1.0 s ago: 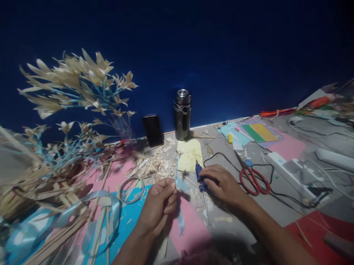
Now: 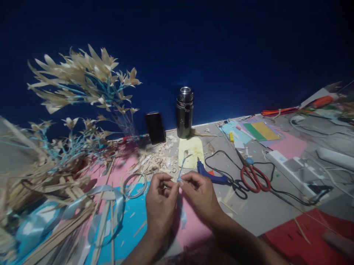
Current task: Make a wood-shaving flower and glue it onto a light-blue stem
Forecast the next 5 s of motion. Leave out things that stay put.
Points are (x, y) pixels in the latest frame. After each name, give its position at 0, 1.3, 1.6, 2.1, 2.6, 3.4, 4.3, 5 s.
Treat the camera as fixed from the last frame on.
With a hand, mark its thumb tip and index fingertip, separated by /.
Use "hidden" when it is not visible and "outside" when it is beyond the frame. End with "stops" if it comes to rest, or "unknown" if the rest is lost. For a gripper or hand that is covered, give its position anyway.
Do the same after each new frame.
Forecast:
wood-shaving flower with light-blue stem: (180, 172) (175, 176) (176, 180) (165, 190) (161, 192) (166, 191) (166, 187) (164, 188)
left hand: (178, 182)/(170, 180) (183, 189)/(179, 196) (188, 198)/(182, 199) (169, 184)/(171, 186) (166, 185)/(155, 196) (166, 188)/(168, 187) (170, 195)/(172, 195) (172, 197)/(168, 200)
right hand: (181, 183)/(180, 186) (179, 184)/(177, 187) (177, 187)/(181, 194) (166, 211)/(174, 212) (168, 206)/(165, 210) (171, 200)/(173, 211) (170, 201)/(169, 211) (174, 200)/(170, 207)

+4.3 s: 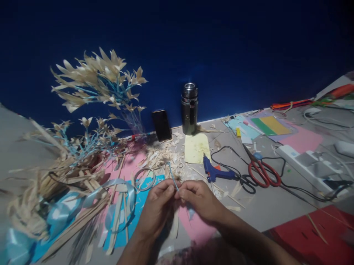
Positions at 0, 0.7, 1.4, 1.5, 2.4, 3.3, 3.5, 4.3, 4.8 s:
wood-shaving flower with light-blue stem: (173, 179) (171, 179) (157, 174) (158, 172) (183, 167) (176, 168) (174, 166) (177, 168) (180, 169)
left hand: (177, 186)/(180, 186) (179, 188)/(175, 191) (169, 181)/(168, 186) (171, 179)/(169, 181) (190, 176)/(189, 176) (187, 173)/(183, 175) (185, 170)/(182, 173) (188, 169)/(183, 177) (189, 171)/(185, 178)
right hand: (178, 192)/(177, 201) (181, 191)/(178, 198) (215, 170)/(214, 167) (220, 173)/(218, 166) (193, 178)/(195, 181) (205, 175)/(202, 176) (219, 177)/(215, 165) (190, 179)/(188, 178) (190, 175)/(192, 180)

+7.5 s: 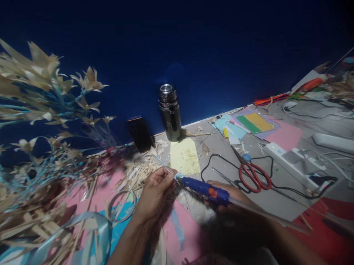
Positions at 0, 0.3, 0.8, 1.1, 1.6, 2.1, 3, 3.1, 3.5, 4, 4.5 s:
wood-shaving flower with light-blue stem: (164, 167) (166, 167) (166, 167) (166, 166) (162, 164) (172, 171) (174, 177) (171, 176) stops
left hand: (177, 173)/(175, 176) (178, 172)/(175, 174) (178, 172)/(177, 174) (178, 171)/(176, 173) (173, 168)/(172, 169) (185, 181)/(183, 182) (184, 184)/(179, 194) (182, 182)/(177, 192) (183, 181)/(177, 191) (181, 180)/(175, 191) (181, 179)/(179, 186)
right hand: (214, 204)/(207, 206) (223, 212)/(209, 206) (217, 208)/(211, 204) (214, 208)/(211, 203) (210, 195)/(206, 191) (198, 184)/(195, 186) (191, 191)/(192, 198) (187, 194)/(190, 199) (203, 186)/(202, 196) (192, 189)/(188, 192) (189, 189)/(188, 193)

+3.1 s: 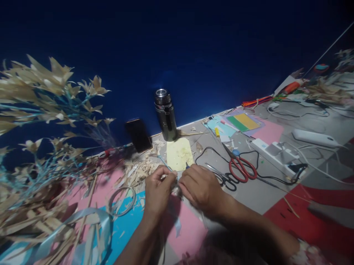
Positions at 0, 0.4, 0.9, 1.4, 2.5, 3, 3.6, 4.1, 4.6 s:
wood-shaving flower with light-blue stem: (167, 167) (166, 166) (165, 166) (165, 167) (168, 174) (167, 176) (164, 173) (177, 173) (178, 173)
left hand: (177, 172)/(173, 180) (176, 170)/(172, 179) (175, 170)/(170, 179) (175, 168)/(174, 175) (174, 169)/(167, 183) (174, 178)/(170, 186) (174, 185)/(173, 185) (178, 190)/(176, 196) (176, 190)/(171, 199)
right hand: (181, 181)/(183, 186) (193, 172)/(193, 180) (185, 177)/(181, 180) (183, 178)/(181, 181) (180, 183)/(178, 190) (177, 188)/(174, 193) (171, 185)/(176, 195) (174, 184)/(178, 186) (178, 181)/(176, 179)

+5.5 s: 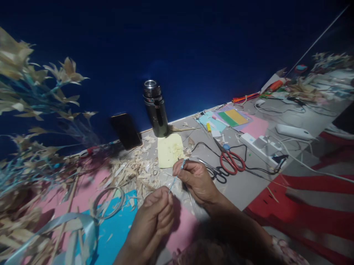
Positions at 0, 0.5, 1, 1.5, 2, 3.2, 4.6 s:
wood-shaving flower with light-blue stem: (178, 173) (175, 173) (173, 173) (171, 176) (161, 191) (164, 197) (165, 182)
left hand: (170, 191)/(167, 205) (165, 187)/(164, 202) (168, 187)/(166, 199) (164, 191)/(161, 202) (157, 204)/(156, 213) unknown
right hand: (174, 173)/(174, 175) (164, 190)/(169, 186) (163, 192)/(164, 180) (162, 188)/(162, 188) (157, 203)/(155, 203) (156, 200)/(158, 204) (159, 190)/(167, 193)

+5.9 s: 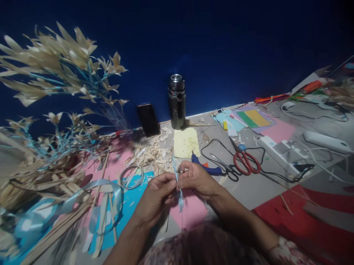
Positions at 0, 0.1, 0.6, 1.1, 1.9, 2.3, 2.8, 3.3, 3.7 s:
blue hot glue gun: (202, 167) (202, 167) (202, 167) (202, 167) (201, 168) (203, 154) (194, 159) (196, 159) (198, 159)
wood-shaving flower with light-blue stem: (176, 173) (174, 174) (164, 169) (161, 164) (163, 147) (162, 142) stops
left hand: (179, 181)/(176, 183) (179, 182)/(175, 185) (171, 170)/(168, 176) (168, 164)/(165, 170) (169, 145)/(166, 151) (168, 143)/(167, 149) stops
right hand: (176, 186)/(181, 171) (176, 186)/(181, 173) (180, 168)/(177, 177) (189, 175)/(188, 176) (210, 172)/(204, 167) (207, 167)/(201, 166) (199, 173)/(195, 174) unknown

